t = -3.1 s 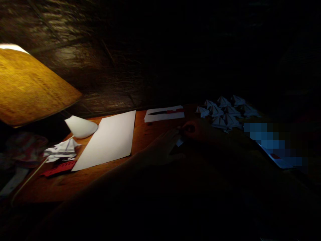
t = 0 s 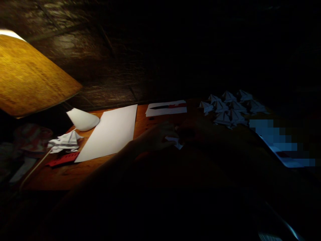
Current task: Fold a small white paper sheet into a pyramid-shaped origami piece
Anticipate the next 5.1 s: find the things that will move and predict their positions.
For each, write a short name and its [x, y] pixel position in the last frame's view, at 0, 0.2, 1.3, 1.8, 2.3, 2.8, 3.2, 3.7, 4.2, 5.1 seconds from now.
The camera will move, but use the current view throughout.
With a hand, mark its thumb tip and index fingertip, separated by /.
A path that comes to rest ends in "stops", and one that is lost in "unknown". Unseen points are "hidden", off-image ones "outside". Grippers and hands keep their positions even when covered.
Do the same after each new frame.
small folded white paper: [175, 141] [177, 142] [185, 140] [185, 139] [188, 142] stops
left hand: [175, 142]/[179, 140] [176, 141]/[179, 141] [178, 149]/[186, 144] [178, 150]/[186, 143] [178, 154]/[189, 144] stops
right hand: [182, 141]/[176, 134] [183, 135]/[178, 136] [186, 127]/[186, 129] [189, 129]/[187, 131] [187, 130]/[188, 129] [184, 130]/[186, 129] [184, 129]/[187, 130] [183, 129]/[188, 130] [182, 129]/[187, 130] [183, 129]/[186, 128]

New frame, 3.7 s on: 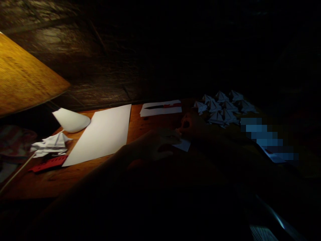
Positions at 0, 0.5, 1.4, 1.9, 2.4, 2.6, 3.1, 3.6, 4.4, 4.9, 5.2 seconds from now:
left hand: [172, 153]/[183, 145] [172, 153]/[183, 144] [172, 152]/[183, 143] [172, 152]/[181, 143] [172, 153]/[182, 144] [172, 153]/[182, 143] [172, 153]/[182, 144] [172, 153]/[181, 145] [173, 153]/[186, 138] stops

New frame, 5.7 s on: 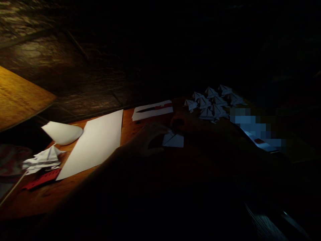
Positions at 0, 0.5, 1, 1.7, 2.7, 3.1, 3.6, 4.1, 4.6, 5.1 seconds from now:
small folded white paper: [174, 139] [173, 142] [172, 142] [173, 142] [171, 144] stops
left hand: [164, 148]/[171, 134] [163, 147]/[167, 136] [162, 144]/[166, 136] [165, 133]/[167, 134] [162, 135]/[162, 133] [162, 135]/[160, 132] [162, 135]/[164, 129] [163, 135]/[163, 131] [161, 137]/[165, 133] [156, 140]/[167, 140]
right hand: [174, 129]/[171, 128] [172, 137]/[168, 135] [173, 138]/[169, 139] [173, 137]/[171, 138] [177, 141]/[174, 145] stops

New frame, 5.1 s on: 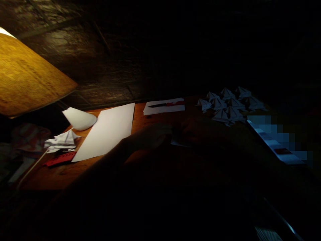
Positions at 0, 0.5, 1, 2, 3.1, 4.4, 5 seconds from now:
small folded white paper: [178, 142] [180, 142] [180, 143] [179, 142] [178, 138] [176, 131] [176, 133]
left hand: [166, 137]/[176, 137] [161, 137]/[175, 141] [162, 137]/[173, 137] [162, 136]/[173, 137] [162, 136]/[175, 137] [169, 141]/[176, 141] [171, 144]/[182, 138]
right hand: [185, 138]/[183, 142] [186, 137]/[180, 140] [186, 137]/[183, 141] [188, 137]/[186, 141] [184, 134]/[182, 135] stops

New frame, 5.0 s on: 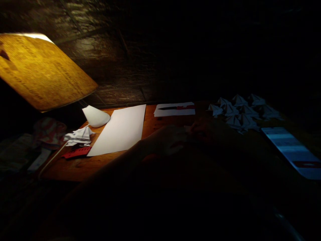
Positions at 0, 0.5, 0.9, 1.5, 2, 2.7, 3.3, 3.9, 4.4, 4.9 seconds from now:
left hand: [181, 146]/[193, 141] [181, 147]/[188, 142] [182, 145]/[189, 140] [182, 144]/[190, 142] [183, 143]/[191, 142] [179, 138]/[190, 141] [180, 139]/[185, 140] [180, 141]/[186, 138] [180, 141]/[187, 138] [183, 144]/[191, 141]
right hand: [195, 135]/[193, 137] [196, 136]/[191, 137] [195, 132]/[190, 134] [195, 133]/[190, 135] [195, 131]/[190, 134] [195, 133]/[190, 134] [195, 144]/[186, 132] [194, 140]/[186, 130] [194, 134]/[190, 133] [197, 125]/[198, 128]

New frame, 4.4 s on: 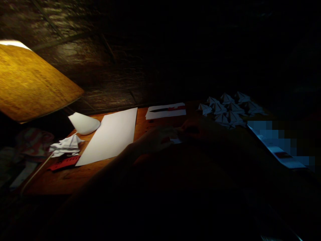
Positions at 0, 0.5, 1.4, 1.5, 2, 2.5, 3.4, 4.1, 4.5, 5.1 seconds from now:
small folded white paper: [176, 139] [182, 140] [182, 142] stops
left hand: [172, 142]/[179, 139] [175, 145]/[183, 142] [176, 148]/[185, 141] [176, 148]/[186, 141] [176, 148]/[184, 142] [176, 147]/[185, 143] [175, 147]/[187, 142] [176, 148]/[186, 145] [176, 147]/[186, 145] [175, 148]/[184, 144]
right hand: [185, 135]/[182, 134] [188, 126]/[189, 128] [185, 133]/[183, 130] [188, 134]/[183, 131] [192, 130]/[185, 132] [186, 128]/[185, 129] [186, 128]/[186, 129] [184, 128]/[186, 129] [185, 128]/[187, 129] [183, 129]/[184, 125]

